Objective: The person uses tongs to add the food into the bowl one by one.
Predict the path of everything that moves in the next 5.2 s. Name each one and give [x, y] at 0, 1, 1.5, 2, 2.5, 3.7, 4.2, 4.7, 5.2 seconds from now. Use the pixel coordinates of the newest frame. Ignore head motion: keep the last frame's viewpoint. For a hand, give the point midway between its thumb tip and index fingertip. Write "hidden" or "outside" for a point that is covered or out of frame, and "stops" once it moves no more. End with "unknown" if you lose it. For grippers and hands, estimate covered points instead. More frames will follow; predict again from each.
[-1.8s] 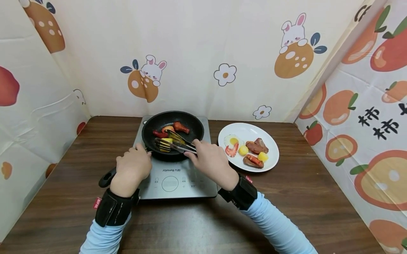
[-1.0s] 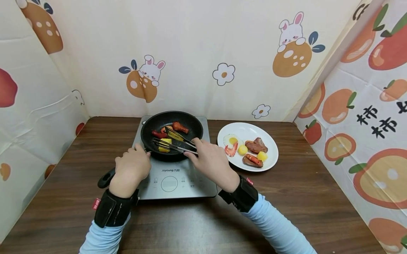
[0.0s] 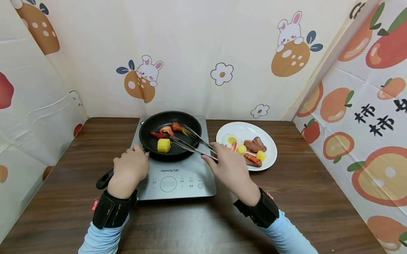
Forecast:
metal tongs: [196, 143] [265, 148] [267, 147] [266, 146] [266, 145] [250, 138] [226, 132] [199, 133] [191, 139]
reddish-brown meat slice: [251, 145] [251, 145] [251, 144] [253, 141] [252, 140] [233, 130] [209, 125] [186, 132] [181, 140]
right hand: [206, 152] [277, 158] [277, 156] [279, 155] [279, 154] [262, 148] [239, 142] [211, 141] [204, 145]

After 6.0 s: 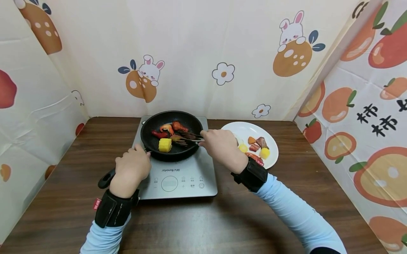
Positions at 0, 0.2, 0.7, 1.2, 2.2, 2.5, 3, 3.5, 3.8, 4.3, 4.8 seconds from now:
metal tongs: [190, 139] [190, 138] [191, 137] [194, 138] [212, 138] [224, 138] [244, 145] [253, 149] stops
right hand: [203, 145] [203, 145] [204, 145] [207, 145] [223, 147] [237, 147] [254, 150] [265, 161] stops

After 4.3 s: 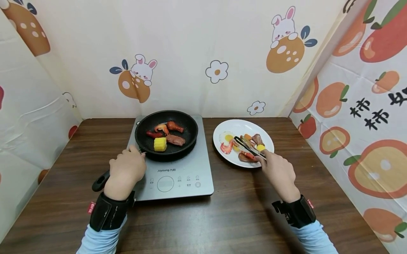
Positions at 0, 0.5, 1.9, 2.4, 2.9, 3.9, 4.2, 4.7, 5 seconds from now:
metal tongs: [250, 147] [250, 146] [214, 128] [191, 128] [187, 128] [187, 130] [187, 130] [190, 131] [194, 130]
small yellow ball: [237, 146] [238, 145] [202, 123] [180, 128] [177, 128] stops
right hand: [260, 158] [261, 158] [225, 137] [203, 136] [197, 136] [197, 138] [198, 138] [199, 138] [205, 136]

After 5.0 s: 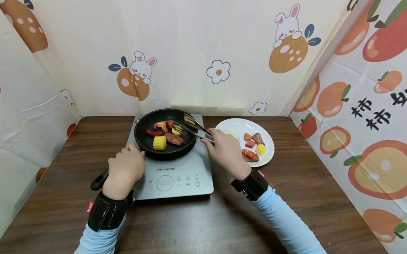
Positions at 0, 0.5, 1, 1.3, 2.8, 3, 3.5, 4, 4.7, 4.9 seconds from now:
metal tongs: [195, 129] [228, 126] [263, 136] [270, 140] [269, 140] [268, 139] [263, 136] [253, 133] [213, 127] [201, 129]
marbled brown steak piece: [258, 138] [258, 138] [258, 138] [258, 138] [258, 138] [257, 137] [253, 133] [244, 131] [198, 125] [188, 127]
right hand: [205, 136] [239, 135] [274, 145] [280, 149] [280, 149] [280, 149] [274, 145] [263, 143] [224, 137] [212, 138]

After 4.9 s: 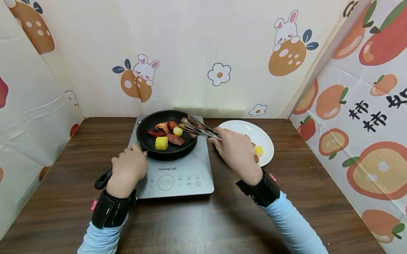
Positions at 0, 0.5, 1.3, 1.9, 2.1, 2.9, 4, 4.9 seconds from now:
metal tongs: [202, 130] [188, 136] [186, 136] [186, 137] [188, 138] [219, 128] [239, 138] [240, 133]
marbled brown steak piece: [190, 127] [177, 135] [174, 136] stops
right hand: [213, 138] [201, 146] [198, 145] [197, 144] [198, 144] [230, 138] [248, 147] [251, 143]

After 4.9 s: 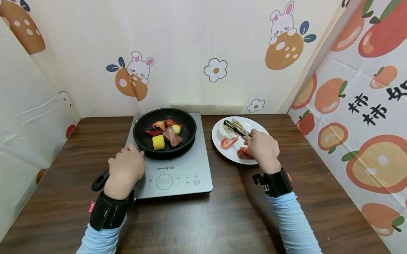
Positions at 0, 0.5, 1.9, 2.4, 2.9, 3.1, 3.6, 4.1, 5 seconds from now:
metal tongs: [238, 130] [236, 128] [176, 116] [165, 121] [164, 121] [164, 122] [165, 123] [171, 123] [214, 127]
fried egg: [228, 129] [226, 128] [166, 120] [157, 126] stops
right hand: [250, 140] [248, 140] [190, 124] [179, 128] [176, 128] [176, 129] [178, 131] [183, 133] [223, 136]

